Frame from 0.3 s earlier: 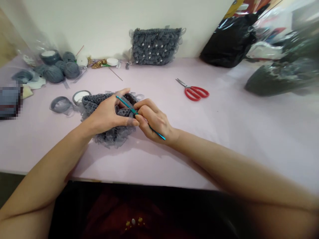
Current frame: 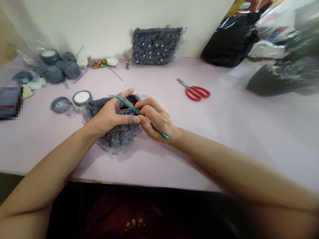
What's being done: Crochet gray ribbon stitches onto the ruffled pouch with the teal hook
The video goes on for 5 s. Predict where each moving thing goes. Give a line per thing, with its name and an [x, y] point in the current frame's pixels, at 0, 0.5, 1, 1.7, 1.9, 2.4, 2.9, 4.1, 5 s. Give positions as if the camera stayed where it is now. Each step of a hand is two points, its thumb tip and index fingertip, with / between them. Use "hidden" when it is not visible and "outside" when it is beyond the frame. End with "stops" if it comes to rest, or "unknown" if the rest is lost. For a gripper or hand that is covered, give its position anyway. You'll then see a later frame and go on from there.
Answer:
teal crochet hook: [142, 117] [144, 116] [144, 118] [153, 119] [157, 117] [142, 114] [151, 107] [143, 114] [148, 116]
gray ruffled crochet pouch: [115, 125] [116, 124] [114, 126] [111, 122] [109, 121] [113, 124] [113, 122] stops
left hand: [143, 119]/[135, 90] [144, 113]/[126, 83] [140, 121]/[137, 92] [129, 116]/[123, 106] [127, 119]/[122, 113] [137, 117]/[138, 99] [135, 114]/[135, 96] [132, 110]/[131, 91] [139, 109]/[128, 86]
right hand: [138, 119]/[139, 122] [141, 113]/[141, 120] [139, 121]/[138, 120] [145, 119]/[138, 121] [147, 115]/[136, 120] [135, 110]/[138, 120] [143, 100]/[135, 108] [134, 110]/[137, 118] [139, 112]/[138, 120]

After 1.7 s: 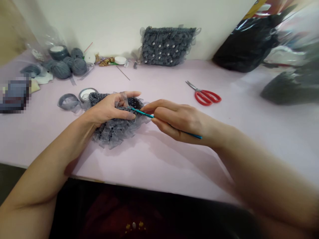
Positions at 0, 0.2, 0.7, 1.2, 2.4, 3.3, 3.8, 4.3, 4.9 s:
teal crochet hook: [163, 122] [168, 121] [151, 116] [161, 110] [152, 116] [157, 119] [158, 116] [154, 119] [152, 119]
left hand: [136, 117]/[130, 106] [134, 120]/[129, 113] [145, 119]/[147, 101] [144, 115]/[143, 97] [140, 111]/[139, 91] [149, 111]/[137, 85] [153, 116]/[134, 85] [154, 117]/[141, 92] [147, 114]/[135, 91]
right hand: [154, 122]/[147, 123] [157, 117]/[145, 122] [145, 112]/[146, 122] [153, 102]/[143, 110] [142, 112]/[145, 120] [148, 114]/[146, 122] [149, 109]/[146, 118] [147, 114]/[149, 121] [142, 114]/[144, 118]

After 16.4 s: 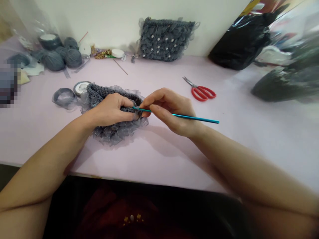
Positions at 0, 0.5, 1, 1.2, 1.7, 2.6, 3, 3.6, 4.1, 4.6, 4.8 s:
teal crochet hook: [174, 115] [165, 113] [162, 111] [165, 111] [160, 107] [165, 104] [183, 91] [168, 105] [163, 112] [163, 114] [162, 116]
gray ruffled crochet pouch: [115, 115] [115, 114] [116, 115] [113, 114] [114, 114] [124, 113] [134, 104] [129, 100] [127, 104] [126, 107] [122, 110]
sheer gray ribbon: [134, 108] [137, 106] [138, 117] [137, 114] [139, 115] [121, 83] [103, 75] [126, 90] [116, 85] [127, 89] [128, 89]
left hand: [138, 116]/[130, 118] [144, 111]/[137, 115] [149, 119]/[139, 113] [145, 116]/[133, 114] [148, 115]/[141, 110] [121, 83]/[117, 89] [18, 21]/[48, 23] [127, 95]/[135, 80] [114, 88]/[128, 73] [119, 86]/[126, 81] [125, 92]/[137, 84]
right hand: [148, 106]/[144, 107] [144, 100]/[147, 114] [143, 103]/[149, 115] [147, 101]/[148, 116] [144, 101]/[147, 111] [154, 96]/[154, 110] [174, 80]/[167, 93] [158, 97]/[155, 108] [153, 104]/[154, 116] [152, 108]/[152, 118] [151, 111]/[150, 122]

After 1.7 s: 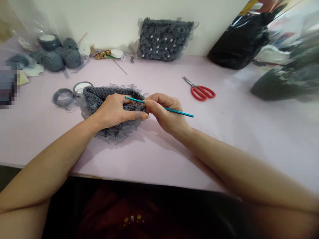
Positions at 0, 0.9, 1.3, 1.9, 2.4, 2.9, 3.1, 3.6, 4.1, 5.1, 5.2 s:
teal crochet hook: [159, 107] [165, 104] [182, 90] [167, 105] [162, 112] [162, 113] [162, 116] [161, 114] [161, 111] stops
gray ruffled crochet pouch: [114, 114] [123, 113] [133, 104] [129, 100] [126, 104] [126, 107] [122, 110] [117, 119] stops
sheer gray ribbon: [138, 115] [120, 83] [102, 75] [126, 90] [116, 85] [126, 89] [128, 89] [126, 85] [123, 83] [126, 88] [126, 88]
left hand: [147, 115]/[141, 110] [120, 83]/[116, 89] [17, 21]/[47, 24] [126, 95]/[135, 80] [113, 88]/[127, 73] [118, 86]/[125, 81] [124, 92]/[136, 84] [127, 98]/[138, 84] [141, 107]/[132, 73] [129, 108]/[135, 82] [131, 108]/[135, 83]
right hand: [143, 101]/[146, 111] [153, 96]/[153, 110] [173, 80]/[166, 93] [157, 97]/[155, 108] [153, 104]/[153, 115] [151, 108]/[152, 118] [150, 110]/[150, 122] [150, 108]/[150, 120] [151, 102]/[144, 111] stops

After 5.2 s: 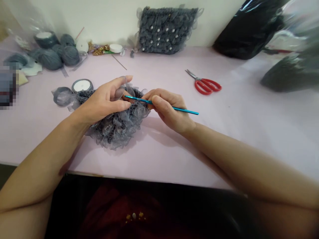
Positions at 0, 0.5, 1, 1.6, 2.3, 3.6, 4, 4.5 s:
teal crochet hook: [160, 105] [166, 108] [168, 111] [150, 112] [152, 112] [161, 110] [150, 109] [155, 111]
sheer gray ribbon: [125, 84] [124, 83] [123, 73] [122, 75] [117, 86] [126, 83] stops
left hand: [131, 105]/[134, 79] [127, 107]/[133, 79] [126, 105]/[133, 71] [139, 101]/[132, 70] [140, 97]/[121, 70] [139, 106]/[138, 78] [141, 101]/[134, 80] [142, 104]/[133, 76]
right hand: [152, 96]/[146, 109] [151, 103]/[151, 114] [152, 102]/[146, 111] [140, 107]/[143, 110] [142, 104]/[144, 108] [146, 102]/[151, 110] [140, 104]/[147, 111] [143, 104]/[149, 111]

